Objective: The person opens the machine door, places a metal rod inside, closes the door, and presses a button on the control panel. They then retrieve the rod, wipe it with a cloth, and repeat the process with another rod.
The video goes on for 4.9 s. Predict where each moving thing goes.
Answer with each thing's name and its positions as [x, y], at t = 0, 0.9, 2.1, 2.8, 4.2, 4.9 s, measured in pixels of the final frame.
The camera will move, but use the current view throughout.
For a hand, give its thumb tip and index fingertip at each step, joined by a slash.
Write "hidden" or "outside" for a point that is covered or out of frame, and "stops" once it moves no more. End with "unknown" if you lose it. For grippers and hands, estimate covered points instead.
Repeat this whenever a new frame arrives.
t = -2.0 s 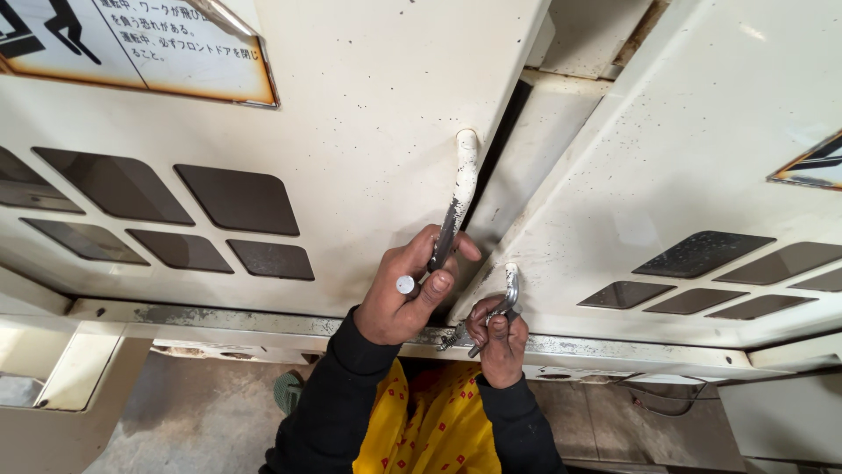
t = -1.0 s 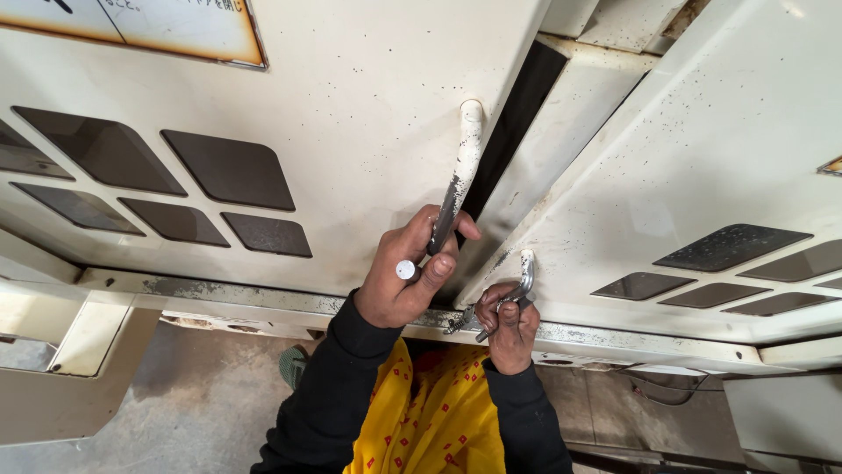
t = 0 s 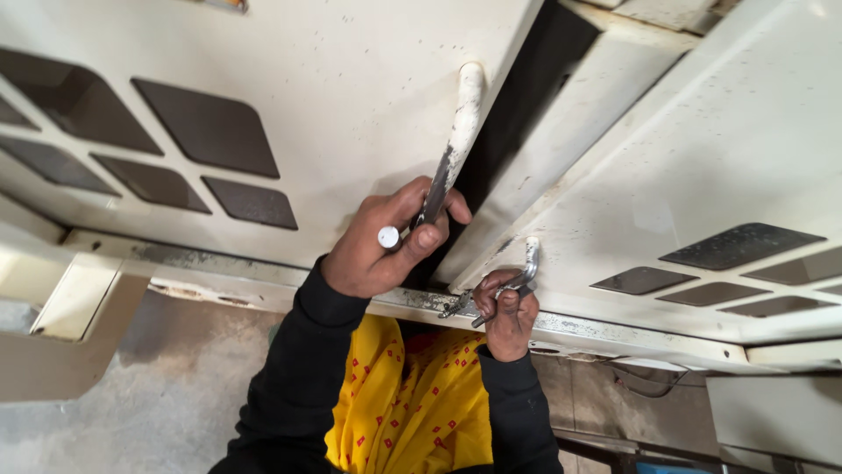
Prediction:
cream sliding machine door with windows: [289, 103] [322, 168] [318, 178] [314, 181] [271, 81] [227, 224]
steel rod with stepped end: [393, 241] [427, 237] [428, 247] [424, 251] [368, 186] [294, 171]
steel rod with stepped end: [501, 305] [592, 311] [615, 321] [612, 323] [535, 262] [504, 256]
left hand: [441, 227]/[458, 214] [461, 213]/[472, 186] [467, 224]/[480, 189] [461, 227]/[473, 195] [389, 152]/[402, 149] [305, 131]/[318, 133]
right hand: [513, 297]/[490, 286] [609, 301]/[579, 289] [633, 316]/[604, 301] [632, 315]/[603, 302] [541, 245]/[522, 243] [499, 240]/[485, 236]

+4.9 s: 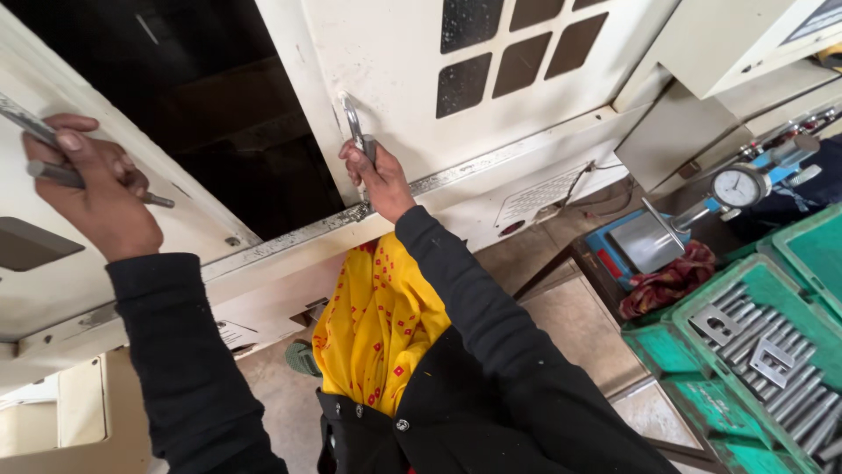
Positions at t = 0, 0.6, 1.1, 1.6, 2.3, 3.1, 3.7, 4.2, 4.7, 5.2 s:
cream sliding machine door with windows: [66, 263] [149, 225] [163, 235] [175, 243] [163, 258] [170, 249] [41, 185] outside outside outside
steel rod with stepped end: [99, 186] [118, 207] hidden hidden [120, 253] [139, 276] [158, 222] [173, 188] [184, 167] [187, 169]
steel rod with stepped end: [367, 161] [356, 157] [347, 163] [350, 165] [374, 182] [403, 201] [420, 190] [423, 177] [426, 167] [424, 167]
left hand: [72, 140]/[100, 141] [90, 168]/[112, 175] unknown
right hand: [350, 148]/[343, 155] [337, 157]/[333, 162] [326, 165]/[320, 166] [328, 169]/[326, 172] [352, 180]/[352, 193] [381, 199]/[380, 207] [405, 184]/[401, 193] [409, 159]/[406, 170] [410, 143]/[407, 155] [405, 144]/[403, 160]

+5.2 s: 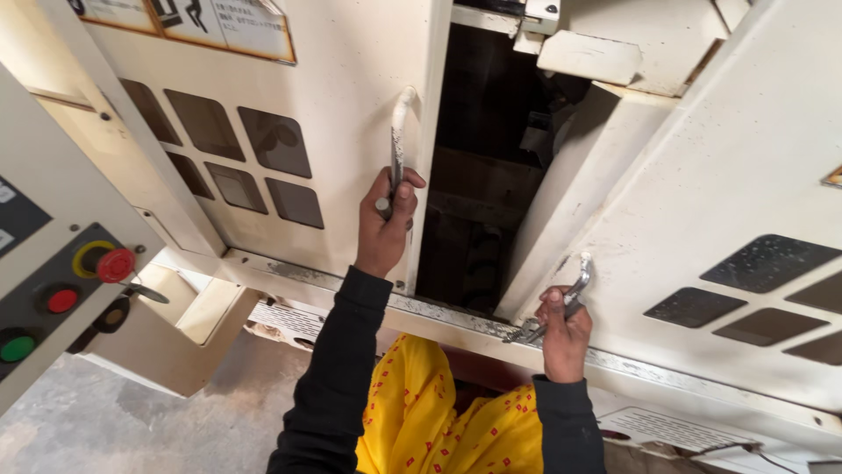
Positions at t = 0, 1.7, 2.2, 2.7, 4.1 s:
cream sliding machine door with windows: [318, 121] [328, 101] [318, 116] [279, 114] [186, 93]
steel rod with stepped end: [391, 213] [398, 190] [387, 201] [343, 201] [261, 186]
left hand: [407, 185]/[420, 187] [420, 167]/[428, 175] [409, 180]/[419, 185] [357, 173]/[376, 183] [254, 139]/[279, 153]

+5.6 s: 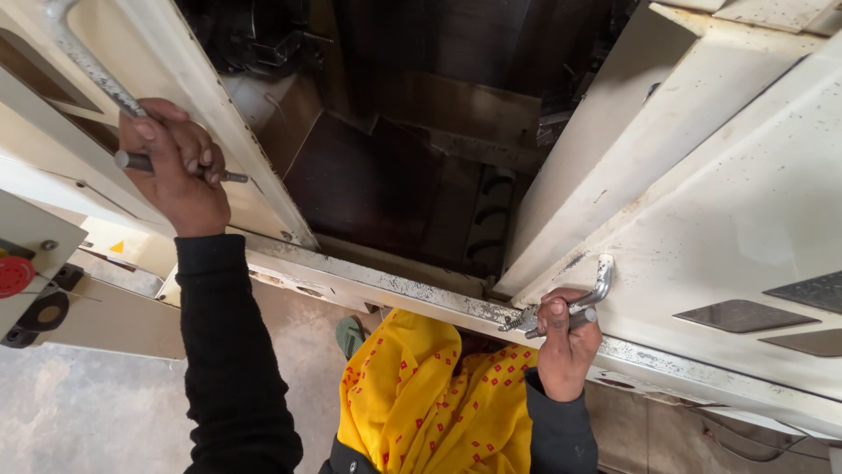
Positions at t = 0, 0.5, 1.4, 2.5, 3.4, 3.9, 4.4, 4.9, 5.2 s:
cream sliding machine door with windows: [86, 66] [103, 67] [98, 76] [146, 76] [147, 69] stops

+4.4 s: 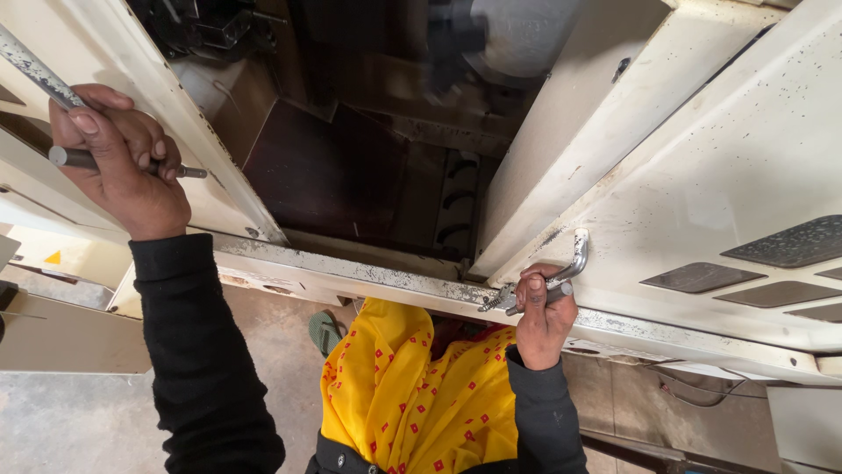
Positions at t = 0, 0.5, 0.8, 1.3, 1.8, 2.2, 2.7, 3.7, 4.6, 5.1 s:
cream sliding machine door with windows: [68, 53] [70, 56] [69, 55] [70, 57] [72, 56] [73, 58] [79, 63] [113, 84] [83, 63] [95, 68]
left hand: [72, 116]/[127, 120] [72, 117]/[126, 121] [72, 117]/[127, 120] [72, 116]/[127, 119] [71, 116]/[126, 118] [71, 118]/[126, 120] [71, 121]/[123, 123] [77, 132]/[125, 168] [78, 122]/[117, 123] [83, 130]/[125, 151]
right hand: [536, 276]/[526, 278] [537, 276]/[527, 277] [538, 276]/[527, 277] [537, 275]/[527, 277] [537, 275]/[528, 274] [536, 276]/[527, 272] [534, 276]/[526, 271] [527, 275]/[519, 264] stops

